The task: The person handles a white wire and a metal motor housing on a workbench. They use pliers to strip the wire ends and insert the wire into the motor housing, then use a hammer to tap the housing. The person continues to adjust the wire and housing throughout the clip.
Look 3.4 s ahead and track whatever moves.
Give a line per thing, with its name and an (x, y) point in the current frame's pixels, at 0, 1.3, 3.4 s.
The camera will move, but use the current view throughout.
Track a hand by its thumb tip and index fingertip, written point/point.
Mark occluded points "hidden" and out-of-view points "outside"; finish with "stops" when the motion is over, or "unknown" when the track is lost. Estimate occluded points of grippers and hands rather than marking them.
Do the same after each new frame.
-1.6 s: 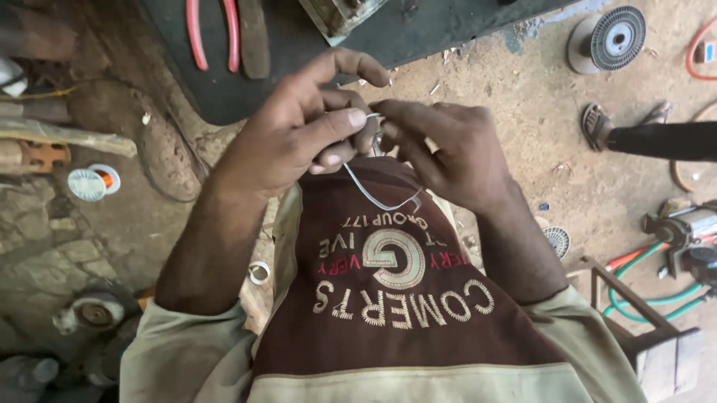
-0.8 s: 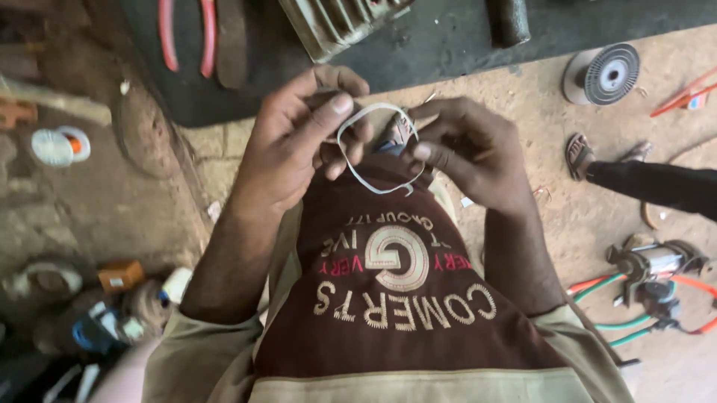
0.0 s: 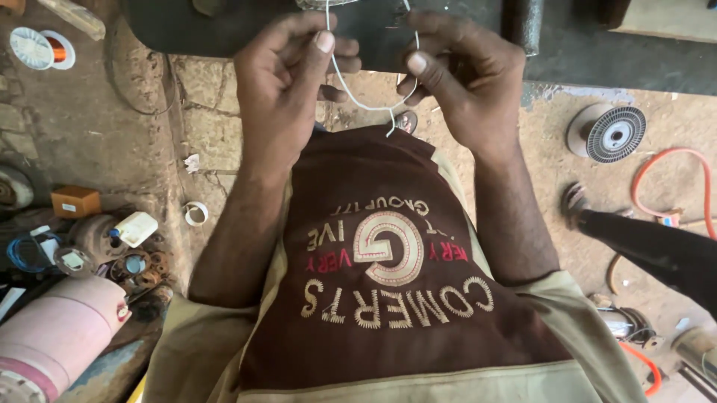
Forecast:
white wire loop: (370, 78) (381, 60) hidden
left hand: (326, 45)/(330, 25) (351, 59)/(347, 18) (303, 42)/(294, 12)
right hand: (414, 57)/(416, 20) (420, 23)/(420, 12) (394, 45)/(407, 48)

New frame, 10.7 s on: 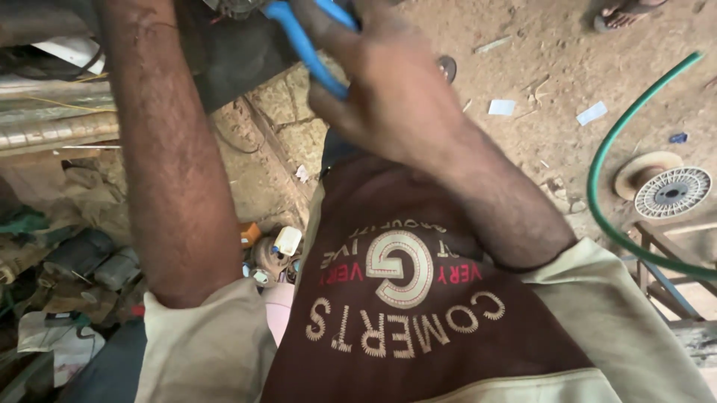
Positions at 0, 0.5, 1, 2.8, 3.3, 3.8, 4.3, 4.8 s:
white wire loop: hidden (352, 9) (352, 9) (352, 9) (352, 9) (352, 9) (334, 29) (338, 26)
finned metal motor housing: hidden hidden outside (261, 14) (225, 17) (225, 17) (264, 48) (291, 48)
blue-handled pliers: (300, 28) (449, 110) outside outside stops
right hand: (337, 77)/(318, 7) (438, 167)/(440, 76) (505, 1)/outside (487, 113)/(466, 63) (426, 108)/(408, 67) (582, 62)/(582, 29) (364, 24)/(355, 5) (359, 15)/outside

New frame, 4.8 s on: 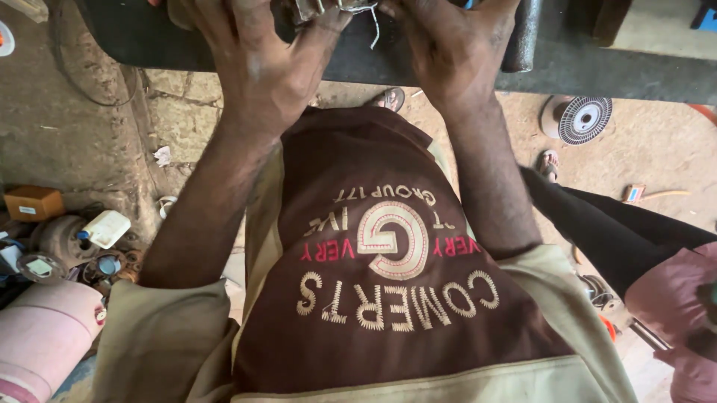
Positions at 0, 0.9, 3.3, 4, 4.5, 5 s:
white wire loop: (367, 13) hidden hidden (626, 140) (633, 146) hidden
finned metal motor housing: (330, 7) outside hidden (599, 84) (599, 108) (596, 111)
left hand: (319, 40)/(329, 6) outside (561, 112)/(588, 103) (570, 101)/(603, 94) (581, 103)/(634, 101) (578, 103)/(581, 109)
right hand: (398, 15)/outside (425, 127)/(427, 73) unknown

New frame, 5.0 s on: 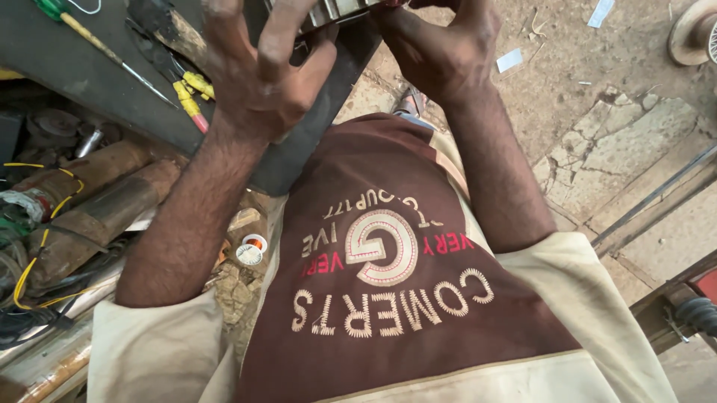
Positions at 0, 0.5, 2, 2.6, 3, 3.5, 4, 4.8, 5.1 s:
finned metal motor housing: (330, 9) (332, 10) (324, 8) (327, 20) (327, 20) (341, 22) outside stops
left hand: (302, 35)/(300, 42) (300, 33)/(303, 31) (315, 51)/(311, 40) (287, 71)/(240, 32) (338, 55)/outside (338, 40)/outside (307, 75)/(234, 12) (278, 119)/(246, 72) (287, 195)/(284, 133)
right hand: (382, 19)/(382, 7) (381, 20)/(389, 8) (392, 27)/(391, 5) (440, 33)/outside (399, 14)/outside (394, 12)/outside (441, 29)/outside outside outside

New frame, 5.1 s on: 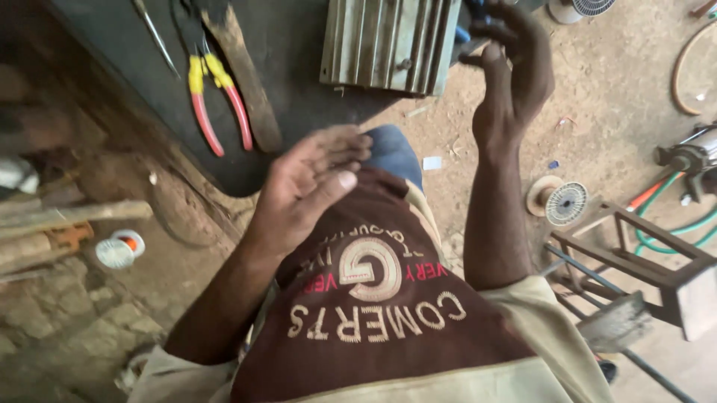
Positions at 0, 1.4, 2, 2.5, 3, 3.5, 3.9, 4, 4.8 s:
white wire loop: hidden (242, 100) (250, 103) (252, 107) (258, 114) (260, 113) hidden hidden hidden
finned metal motor housing: (389, 43) (389, 43) (283, 86) (282, 91) (296, 74) (296, 74) (296, 81) stops
left hand: (354, 179)/(358, 131) (176, 164)/(165, 166) (228, 135)/(213, 118) (243, 129)/(192, 130) (254, 128)/(190, 125) (261, 123)/(212, 122) (260, 129)/(228, 117) (256, 130)/(224, 119) (254, 125)/(221, 120)
right hand: (499, 46)/(512, 4) (300, 112)/(280, 86) (291, 69)/(275, 73) (292, 60)/(286, 68) (292, 72)/(287, 69) (298, 101)/(278, 91) (272, 107)/(295, 98) (269, 104)/(292, 98) (280, 105)/(281, 88)

